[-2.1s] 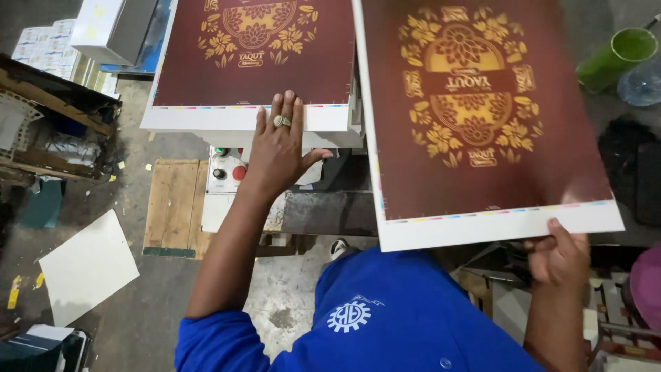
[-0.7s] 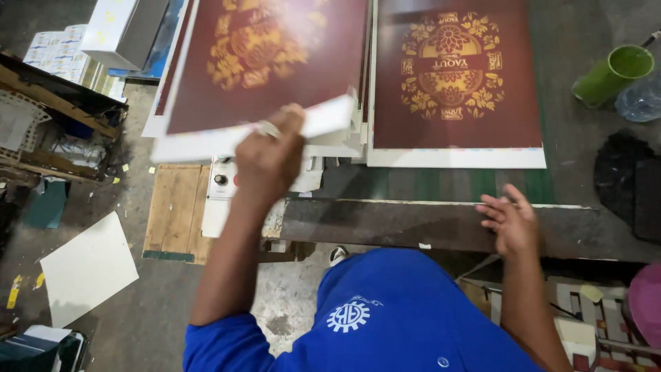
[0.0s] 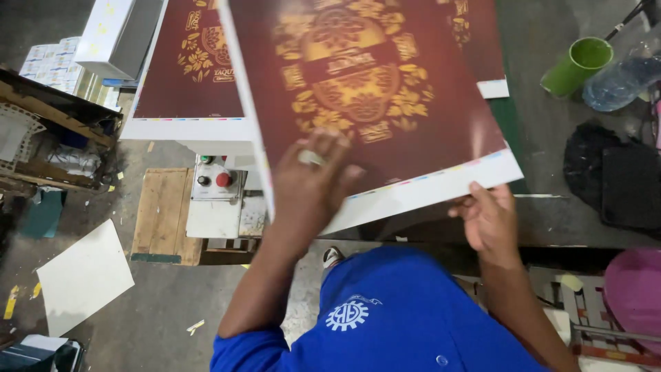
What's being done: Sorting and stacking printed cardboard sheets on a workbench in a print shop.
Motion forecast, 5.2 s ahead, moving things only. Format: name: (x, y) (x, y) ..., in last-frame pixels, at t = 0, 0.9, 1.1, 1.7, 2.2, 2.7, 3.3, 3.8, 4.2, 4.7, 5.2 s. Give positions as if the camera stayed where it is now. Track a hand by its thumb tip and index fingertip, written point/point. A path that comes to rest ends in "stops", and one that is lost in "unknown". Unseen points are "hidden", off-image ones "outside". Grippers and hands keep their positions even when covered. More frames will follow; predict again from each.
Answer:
maroon and gold printed sheet: (349, 64) (428, 119) (421, 107) (410, 62) (400, 21) (400, 21) (400, 21) hidden hidden hidden hidden
maroon and gold printed sheet: (196, 57) (213, 54) (197, 60) (179, 51) (198, 34) (304, 26) (396, 89) (385, 69) (374, 34) stops
maroon and gold printed sheet: hidden hidden hidden hidden (125, 71) (125, 71) (193, 43) (189, 46) (178, 36) (271, 33) (400, 55)
left hand: (358, 172)/(349, 135) (271, 138)/(274, 125) (283, 154)/(278, 128) (263, 141)/(264, 128) (374, 162)/(364, 138) (265, 146)/(256, 125) (250, 142)/(249, 122) (262, 163)/(256, 138) (223, 129)/(220, 118) (383, 184)/(374, 156) (277, 172)/(251, 129)
right hand: (473, 185)/(472, 173) (506, 225)/(510, 213) (499, 213)/(501, 201) (490, 147)/(487, 142) (393, 161)/(376, 155) (470, 167)/(475, 151) (528, 212)/(531, 205) (508, 163)/(513, 149) (488, 164)/(497, 154) (405, 154)/(387, 149) (505, 185)/(510, 173)

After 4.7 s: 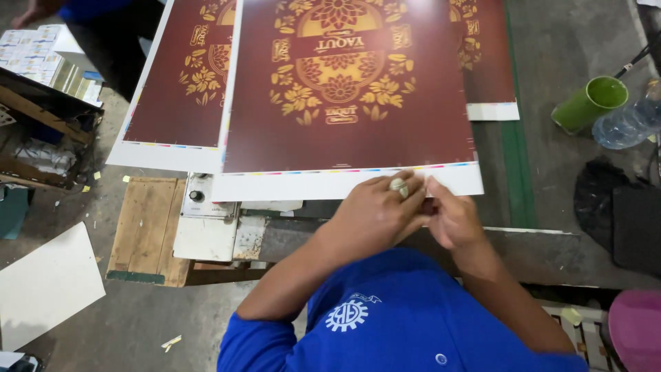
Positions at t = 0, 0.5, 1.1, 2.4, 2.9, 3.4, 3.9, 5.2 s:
maroon and gold printed sheet: (341, 57) (439, 82) (443, 126) (486, 49) (486, 49) (486, 49) hidden hidden
maroon and gold printed sheet: (186, 67) (186, 67) (243, 61) (350, 57) (463, 90) (446, 123) (435, 81) hidden
maroon and gold printed sheet: hidden hidden hidden (190, 66) (190, 66) (249, 61) (233, 58) (456, 87)
left hand: (424, 214)/(418, 185) (310, 190)/(288, 145) (289, 177)/(286, 153) (383, 221)/(370, 177) (288, 174)/(286, 141) (290, 185)/(287, 152) (259, 153)/(259, 134) (296, 181)/(289, 149)
right hand: (435, 180)/(415, 172) (523, 216)/(527, 204) (524, 233)/(530, 221) (467, 182)/(459, 169) (539, 229)/(545, 212) (524, 235)/(524, 229) (509, 182)/(501, 178) (532, 225)/(535, 217)

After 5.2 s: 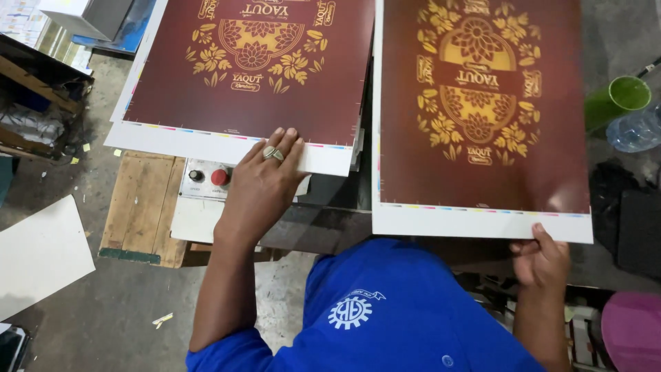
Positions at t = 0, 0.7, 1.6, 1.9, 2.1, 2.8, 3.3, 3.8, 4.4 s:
maroon and gold printed sheet: (478, 81) (458, 111) (521, 29) (521, 29) (521, 29) (521, 29) hidden hidden hidden
maroon and gold printed sheet: (258, 43) (260, 41) (318, 37) (372, 35) (436, 38) (463, 121) (456, 72) (498, 41) (498, 41)
maroon and gold printed sheet: hidden hidden (169, 61) (169, 61) (169, 61) (266, 27) (261, 26) (329, 39) (457, 68)
left hand: (304, 172)/(298, 138) (304, 175)/(302, 145) (387, 182)/(393, 157) (438, 233)/(438, 196) (384, 219)/(384, 185) (301, 150)/(293, 142) (278, 146)/(284, 135) (427, 182)/(429, 157) (322, 184)/(303, 133)
right hand: (537, 225)/(540, 217) (519, 220)/(523, 211) (453, 188)/(445, 173) (466, 188)/(456, 173) (515, 196)/(515, 185) (530, 237)/(533, 228) (519, 175)/(514, 169) (443, 188)/(433, 165) (539, 215)/(542, 211)

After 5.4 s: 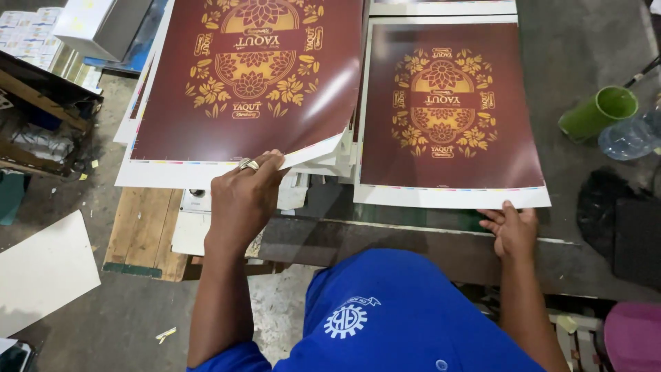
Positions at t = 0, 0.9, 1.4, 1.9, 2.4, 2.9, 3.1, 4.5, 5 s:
maroon and gold printed sheet: (444, 101) (475, 19) (475, 19) (475, 19) (475, 19) (475, 19) (475, 19) hidden hidden
maroon and gold printed sheet: (254, 54) (376, 87) (475, 138) (481, 151) (471, 108) (441, 53) (441, 44) outside hidden
maroon and gold printed sheet: hidden (224, 61) (224, 61) (318, 61) (310, 57) (277, 31) (278, 24) (453, 116) (440, 70)
maroon and gold printed sheet: hidden hidden hidden hidden (345, 128) hidden hidden (264, 32) (265, 28)
left hand: (280, 168)/(278, 158) (412, 257)/(411, 220) (334, 172)/(306, 133) (319, 165)/(316, 143) (306, 144)/(305, 138) (315, 143)/(315, 133) (314, 146)/(314, 134) (301, 153)/(302, 124) (289, 156)/(295, 136)
right hand: (508, 202)/(512, 192) (471, 211)/(463, 195) (540, 267)/(542, 263) (515, 252)/(517, 242) (505, 204)/(499, 196) (434, 150)/(443, 129) (434, 137)/(444, 118) (521, 227)/(526, 218) (499, 156)/(499, 152)

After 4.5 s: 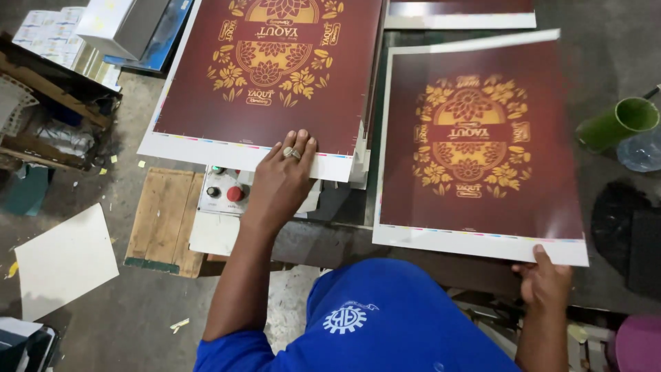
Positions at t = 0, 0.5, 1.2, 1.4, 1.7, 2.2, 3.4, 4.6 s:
maroon and gold printed sheet: (470, 133) (457, 84) (524, 36) (524, 36) (524, 36) (524, 36) hidden hidden
maroon and gold printed sheet: (274, 46) (275, 46) (345, 67) (384, 61) (467, 82) (470, 137) (521, 53) (521, 53)
maroon and gold printed sheet: hidden hidden (213, 57) (213, 57) (213, 57) (287, 40) (375, 63) (465, 121)
maroon and gold printed sheet: hidden hidden hidden hidden hidden hidden (225, 57) (285, 44)
left hand: (309, 168)/(311, 138) (297, 173)/(304, 153) (419, 219)/(415, 193) (423, 254)/(424, 212) (328, 170)/(317, 136) (300, 154)/(306, 138) (439, 240)/(437, 199) (308, 176)/(306, 150)
right hand: (537, 246)/(543, 236) (515, 170)/(515, 166) (419, 227)/(410, 208) (457, 212)/(444, 203) (531, 230)/(533, 219) (535, 251)/(536, 242) (452, 203)/(432, 194) (522, 230)/(528, 221)

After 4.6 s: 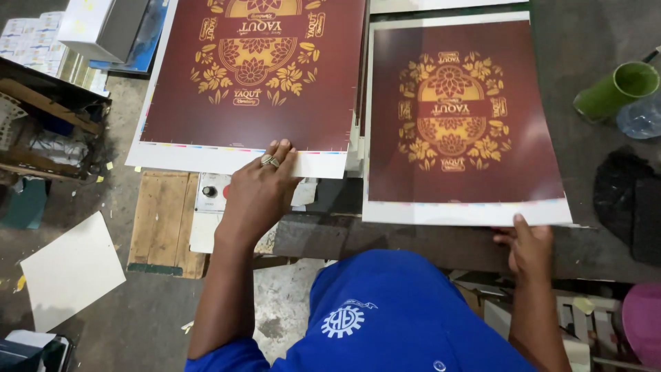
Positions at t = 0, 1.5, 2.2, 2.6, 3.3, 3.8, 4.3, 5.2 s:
maroon and gold printed sheet: (451, 110) hidden (449, 11) hidden hidden hidden hidden hidden
maroon and gold printed sheet: (256, 46) (468, 99) (458, 112) (444, 81) (444, 81) (444, 81) (444, 81) hidden
maroon and gold printed sheet: hidden (256, 40) (262, 45) (249, 43) (357, 53) (457, 86) (469, 127) (458, 57)
maroon and gold printed sheet: hidden hidden hidden (328, 130) (328, 130) (328, 130) (260, 48) (291, 60)
left hand: (295, 178)/(291, 151) (310, 172)/(287, 134) (299, 175)/(292, 146) (263, 152)/(263, 137) (419, 224)/(412, 187) (302, 173)/(291, 138) (294, 178)/(293, 148) (348, 186)/(349, 167)
right hand: (518, 215)/(523, 205) (550, 233)/(551, 231) (519, 223)/(524, 214) (513, 198)/(515, 191) (453, 190)/(442, 182) (542, 226)/(544, 220) (544, 246)/(547, 238) (478, 196)/(479, 181)

